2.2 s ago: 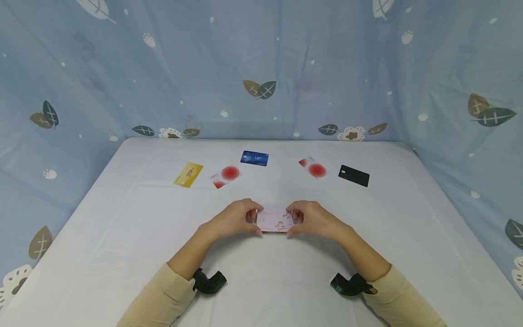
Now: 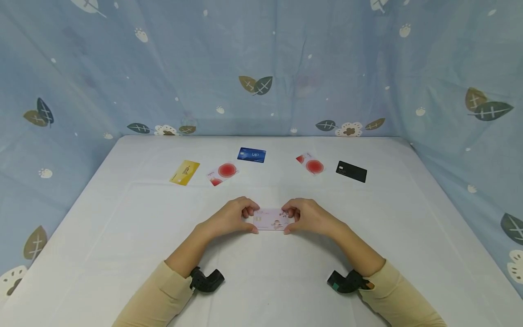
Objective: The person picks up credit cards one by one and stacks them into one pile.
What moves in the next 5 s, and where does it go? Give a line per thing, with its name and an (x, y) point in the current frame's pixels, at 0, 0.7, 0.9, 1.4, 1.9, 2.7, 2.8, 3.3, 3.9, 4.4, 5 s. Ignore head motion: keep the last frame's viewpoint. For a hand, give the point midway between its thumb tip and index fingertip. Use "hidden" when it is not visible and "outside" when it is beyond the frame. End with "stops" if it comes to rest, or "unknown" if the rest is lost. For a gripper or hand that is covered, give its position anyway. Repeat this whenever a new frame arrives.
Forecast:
left hand: (256, 223) (258, 215) (263, 211) (276, 205) (296, 197) (319, 186) (322, 184) (343, 180) (341, 180) (344, 183) (341, 186)
right hand: (282, 223) (289, 217) (294, 211) (304, 201) (320, 195) (342, 185) (346, 183) (359, 179) (365, 181) (359, 186) (359, 188)

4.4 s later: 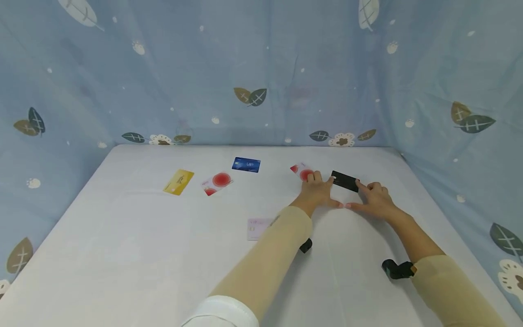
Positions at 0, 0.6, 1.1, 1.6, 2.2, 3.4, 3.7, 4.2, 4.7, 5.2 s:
black credit card: (346, 182) (343, 185) (343, 189) (340, 192) (339, 196) (341, 198) (341, 199) (339, 201) (340, 201) (335, 201)
left hand: (337, 192) (335, 194) (332, 197) (331, 193) (329, 194) (329, 197) (330, 198) (330, 202) stops
right hand: (352, 195) (352, 197) (351, 192) (350, 195) (350, 199) (351, 201) (350, 203) stops

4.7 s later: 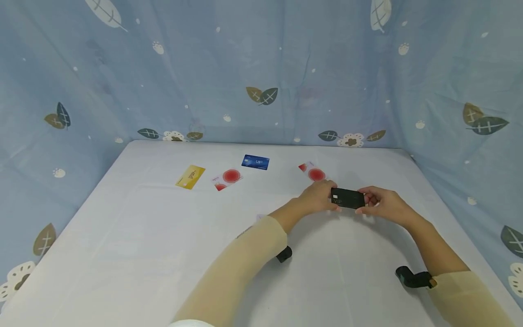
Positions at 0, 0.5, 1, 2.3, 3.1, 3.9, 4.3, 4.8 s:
black credit card: (348, 198) (344, 198) (335, 197) (295, 201) (278, 207) (274, 217) (273, 219) (273, 222)
left hand: (339, 200) (335, 201) (325, 199) (283, 204) (264, 210) (260, 219) (260, 222) (260, 226)
right hand: (358, 203) (355, 202) (346, 203) (306, 208) (288, 213) (285, 222) (283, 225) (284, 228)

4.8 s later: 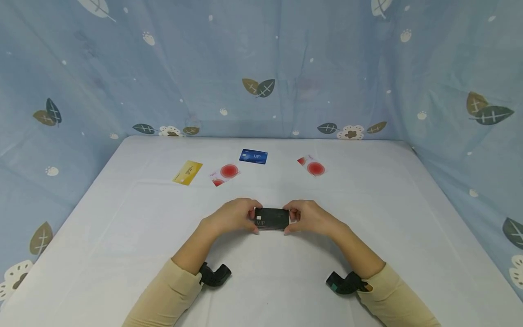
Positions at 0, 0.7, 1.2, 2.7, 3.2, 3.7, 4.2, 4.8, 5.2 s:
left hand: (258, 222) (258, 223) (258, 222) (259, 206) (266, 186) (281, 174) (295, 167) (304, 168) (306, 171)
right hand: (282, 224) (282, 224) (282, 224) (286, 212) (294, 197) (304, 186) (317, 179) stops

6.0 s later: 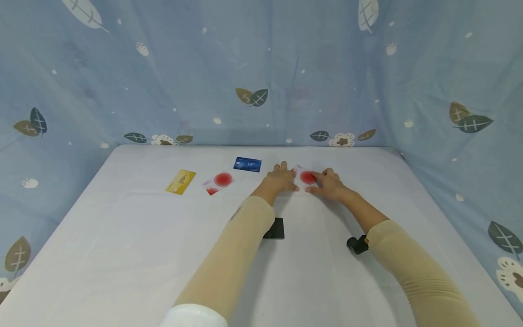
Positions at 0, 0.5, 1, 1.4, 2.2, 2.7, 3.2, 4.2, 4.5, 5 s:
white card with red circle: (304, 176) (301, 179) (299, 185) (297, 187) (295, 190) (296, 190) (295, 189) (294, 184) (294, 182) (292, 180)
left hand: (296, 182) (292, 184) (289, 182) (287, 186) (285, 191) (286, 191) (287, 189) (285, 180) stops

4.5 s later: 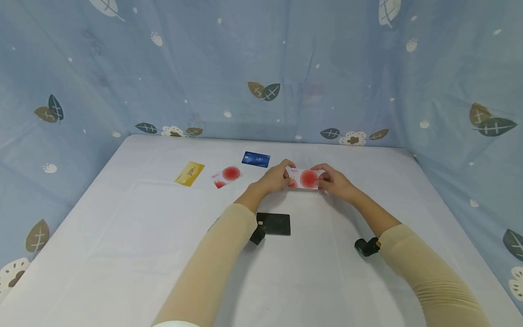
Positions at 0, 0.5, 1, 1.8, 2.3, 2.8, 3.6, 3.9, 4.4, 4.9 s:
white card with red circle: (303, 179) (301, 177) (298, 177) (287, 185) (283, 193) (278, 203) (274, 212) (273, 214) (274, 220) (273, 222)
left hand: (293, 174) (292, 176) (289, 177) (277, 185) (270, 193) (266, 204) (260, 214) (259, 217) (258, 223) (258, 224)
right hand: (314, 177) (312, 179) (309, 181) (300, 188) (295, 196) (292, 207) (287, 217) (285, 219) (285, 225) (285, 229)

